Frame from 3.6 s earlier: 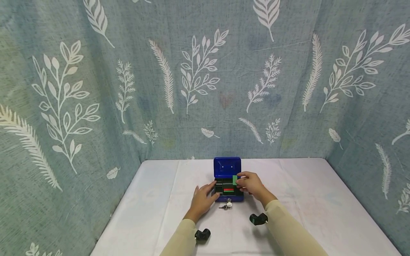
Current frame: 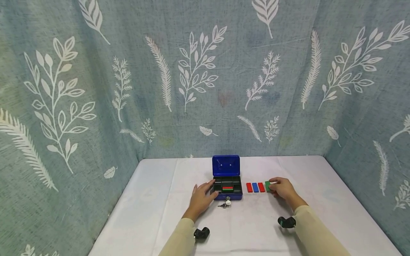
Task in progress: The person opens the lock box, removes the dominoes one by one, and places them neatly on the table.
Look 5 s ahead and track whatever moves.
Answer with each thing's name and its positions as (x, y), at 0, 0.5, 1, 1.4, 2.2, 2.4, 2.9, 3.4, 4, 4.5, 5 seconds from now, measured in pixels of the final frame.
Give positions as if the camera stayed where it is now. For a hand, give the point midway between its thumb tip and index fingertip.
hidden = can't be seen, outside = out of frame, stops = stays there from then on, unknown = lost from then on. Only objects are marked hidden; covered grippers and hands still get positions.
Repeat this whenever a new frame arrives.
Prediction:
right hand: (261, 183) (262, 186) (261, 186) (261, 186) (261, 184) (261, 184) (252, 182) (243, 180) (234, 182) (226, 182) (221, 186)

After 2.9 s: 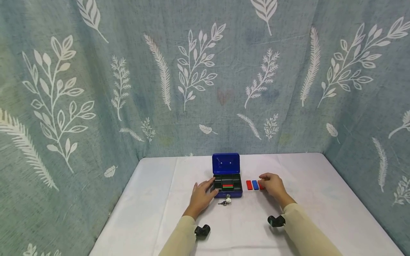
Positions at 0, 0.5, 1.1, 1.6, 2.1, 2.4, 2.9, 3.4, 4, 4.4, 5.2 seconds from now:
right hand: (251, 179) (243, 178) (234, 180) (226, 180) (221, 184) (220, 185) stops

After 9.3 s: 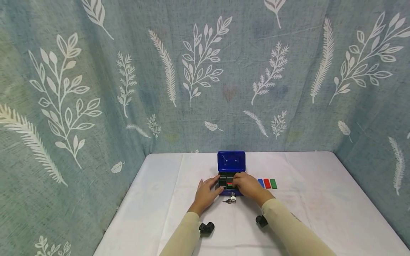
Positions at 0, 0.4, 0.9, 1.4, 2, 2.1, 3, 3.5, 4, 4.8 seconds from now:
green domino: (231, 187) (231, 187) (231, 187) (231, 187) (230, 185) (230, 185) (232, 179) (234, 178) (237, 175) (242, 175)
right hand: (226, 186) (224, 185) (225, 185) (225, 185) (224, 185) (224, 185) (225, 176) (227, 172) (230, 172) (236, 171)

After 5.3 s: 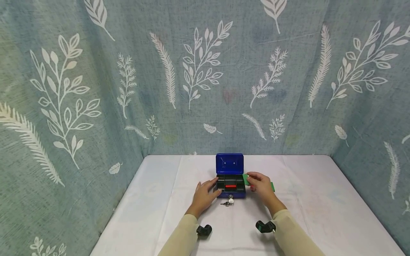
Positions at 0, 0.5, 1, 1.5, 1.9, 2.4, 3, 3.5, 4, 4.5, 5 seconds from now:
green domino: (246, 179) (252, 179) (257, 179) (263, 181) (265, 181) (271, 185) (277, 185) stops
right hand: (239, 175) (245, 176) (251, 175) (256, 177) (258, 178) (264, 181) (270, 182) (270, 183) (271, 183) stops

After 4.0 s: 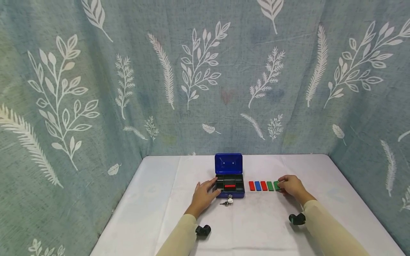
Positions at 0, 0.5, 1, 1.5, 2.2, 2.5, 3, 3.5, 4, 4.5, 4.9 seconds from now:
right hand: (270, 183) (271, 184) (271, 185) (272, 185) (272, 183) (271, 181) (262, 179) (253, 177) (245, 178) (239, 178) (235, 179)

